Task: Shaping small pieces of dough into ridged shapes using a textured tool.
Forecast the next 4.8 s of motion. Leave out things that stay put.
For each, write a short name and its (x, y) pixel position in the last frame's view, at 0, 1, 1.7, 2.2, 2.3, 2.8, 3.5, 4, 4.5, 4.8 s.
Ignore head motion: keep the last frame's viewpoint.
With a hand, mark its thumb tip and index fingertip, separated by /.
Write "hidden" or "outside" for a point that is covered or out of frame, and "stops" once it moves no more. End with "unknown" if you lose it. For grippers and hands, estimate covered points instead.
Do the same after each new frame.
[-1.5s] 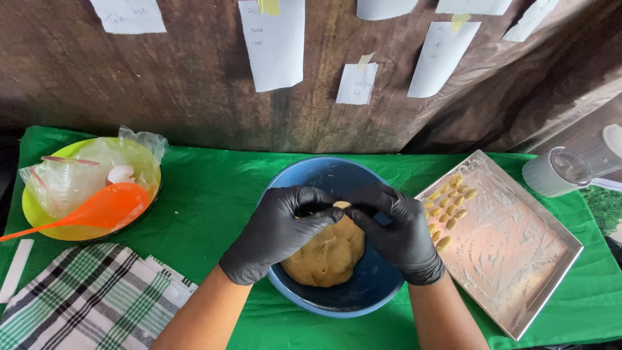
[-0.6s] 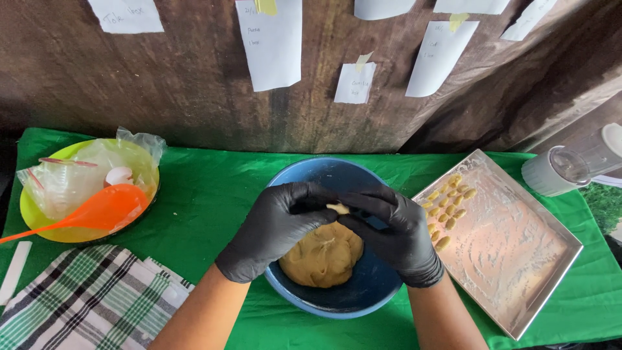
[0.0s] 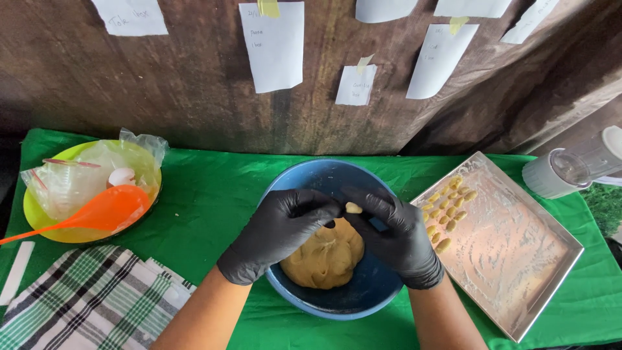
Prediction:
small piece of dough: (353, 208) hidden (354, 206) (335, 166) (333, 171) (341, 154) (336, 152) (326, 153) stops
yellow ridged shaping tool: hidden (303, 197) (328, 169) (310, 143) (315, 141) (319, 146) (328, 147) (325, 145) (328, 145) (331, 146)
left hand: (336, 207)/(339, 202) (285, 207)/(291, 189) (314, 190)/(323, 173) (310, 155)/(313, 123) (305, 154)/(304, 122) (317, 144)/(328, 138) (328, 153)/(342, 136) (321, 149)/(334, 141) (328, 151)/(337, 146) (329, 150)/(339, 143)
right hand: (343, 207)/(346, 193) (342, 212)/(336, 206) (339, 210)/(334, 198) (326, 169)/(316, 156) (314, 183)/(316, 160) (325, 158)/(330, 140) (328, 159)/(335, 143) (324, 161)/(326, 144) (324, 163)/(336, 134) (329, 155)/(344, 117)

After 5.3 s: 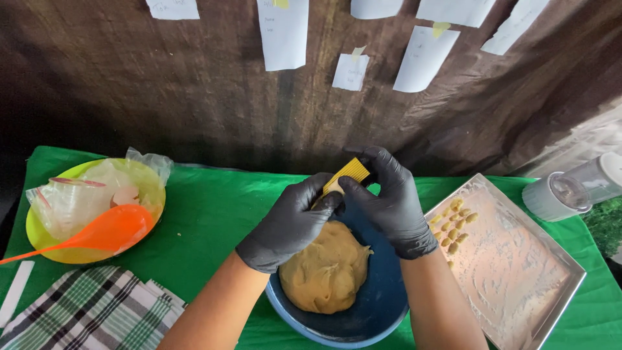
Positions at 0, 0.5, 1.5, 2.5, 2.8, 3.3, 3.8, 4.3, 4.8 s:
left hand: (343, 193)/(351, 187) (343, 196)/(353, 192) (342, 192)/(349, 178) (339, 196)/(348, 196) (338, 189)/(348, 194) (334, 194)/(343, 201) (343, 188)/(350, 197) (338, 199)/(347, 202) (338, 193)/(345, 205)
right hand: (337, 178)/(353, 155) (339, 181)/(346, 158) (335, 186)/(346, 144) (332, 189)/(347, 158) (333, 182)/(345, 153) (337, 183)/(345, 160) (336, 188)/(345, 156) (336, 186)/(342, 163) (345, 176)/(345, 163)

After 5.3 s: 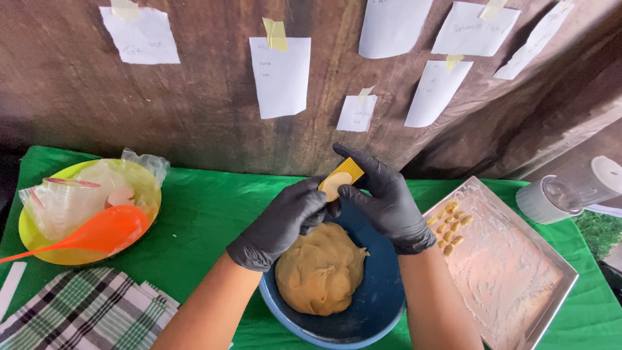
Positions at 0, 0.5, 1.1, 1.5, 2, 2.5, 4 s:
small piece of dough: (335, 184) (341, 173) (335, 203) (334, 192) (335, 192) (336, 193) (335, 199)
yellow ridged shaping tool: (340, 179) (334, 173) (327, 191) (325, 189) (325, 183) (325, 183) (328, 188)
left hand: (327, 194)/(341, 190) (320, 171)/(323, 173) (330, 183)/(322, 183) (325, 180)/(318, 184) (326, 178)/(319, 180) stops
right hand: (337, 188)/(344, 146) (340, 180)/(353, 139) (328, 189)/(329, 182) (323, 195)/(327, 188) (327, 194)/(327, 183) (325, 198)/(325, 183) (337, 186)/(331, 181)

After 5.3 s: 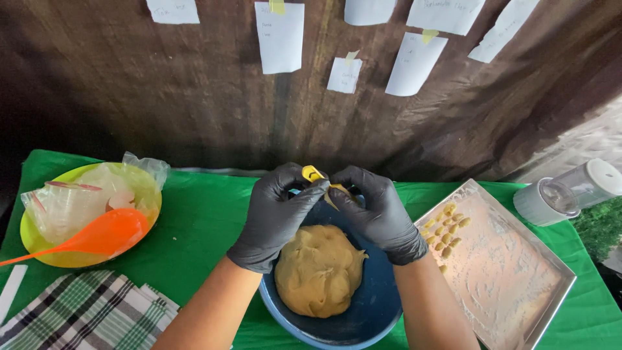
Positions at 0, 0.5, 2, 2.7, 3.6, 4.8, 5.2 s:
small piece of dough: (335, 192) (326, 184) (332, 201) (331, 189) (322, 184) stops
yellow ridged shaping tool: (324, 184) (316, 177) (325, 191) (323, 183) (313, 176) stops
left hand: (327, 183)/(319, 181) (310, 169)/(305, 167) (323, 178)/(313, 177) (318, 177)/(307, 172) (307, 165)/(301, 174) (311, 171)/(302, 168) (311, 170)/(301, 168)

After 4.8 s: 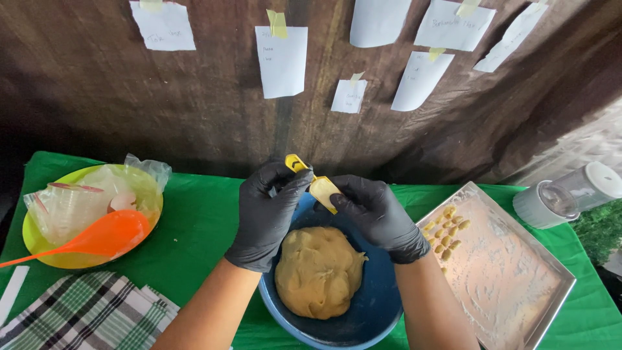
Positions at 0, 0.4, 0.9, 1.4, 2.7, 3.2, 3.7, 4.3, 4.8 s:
left hand: (311, 173)/(303, 170) (311, 172)/(302, 170) (303, 169)/(297, 176) (303, 170)/(295, 172) (303, 167)/(296, 169) (309, 174)/(301, 172) (323, 176)/(309, 174) (315, 180)/(303, 177) (298, 165)/(291, 171)
right hand: (329, 197)/(320, 189) (326, 194)/(319, 186) (325, 203)/(317, 182) (319, 211)/(317, 186) (321, 210)/(311, 190) (325, 204)/(316, 192) (331, 198)/(324, 200) (324, 204)/(330, 202) (320, 205)/(316, 195)

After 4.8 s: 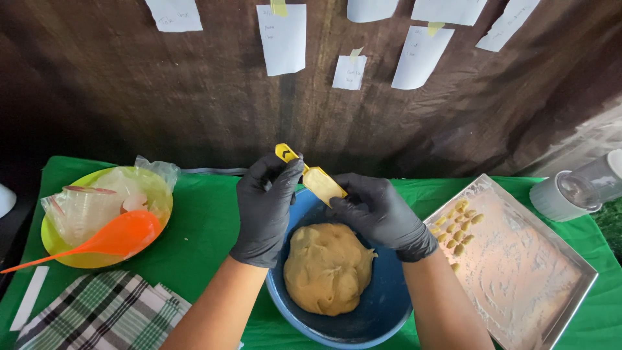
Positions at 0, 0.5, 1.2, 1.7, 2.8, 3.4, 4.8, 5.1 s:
small piece of dough: (322, 185) (326, 190) (321, 190) (324, 197) (318, 196) (328, 189) (338, 194) (340, 195)
yellow ridged shaping tool: (312, 176) (318, 181) (313, 179) (317, 184) (311, 183) (317, 179) (329, 184) (330, 184)
left hand: (302, 162)/(295, 168) (312, 165)/(303, 167) (305, 166)/(297, 162) (315, 173)/(304, 170) (307, 166)/(298, 170) (308, 167)/(299, 172) (328, 182)/(314, 177) (329, 185)/(318, 179)
right hand: (326, 202)/(321, 191) (330, 199)/(327, 195) (327, 203)/(316, 189) (330, 201)/(318, 190) (324, 215)/(310, 191) (322, 208)/(319, 186) (324, 202)/(324, 188) (326, 201)/(328, 187)

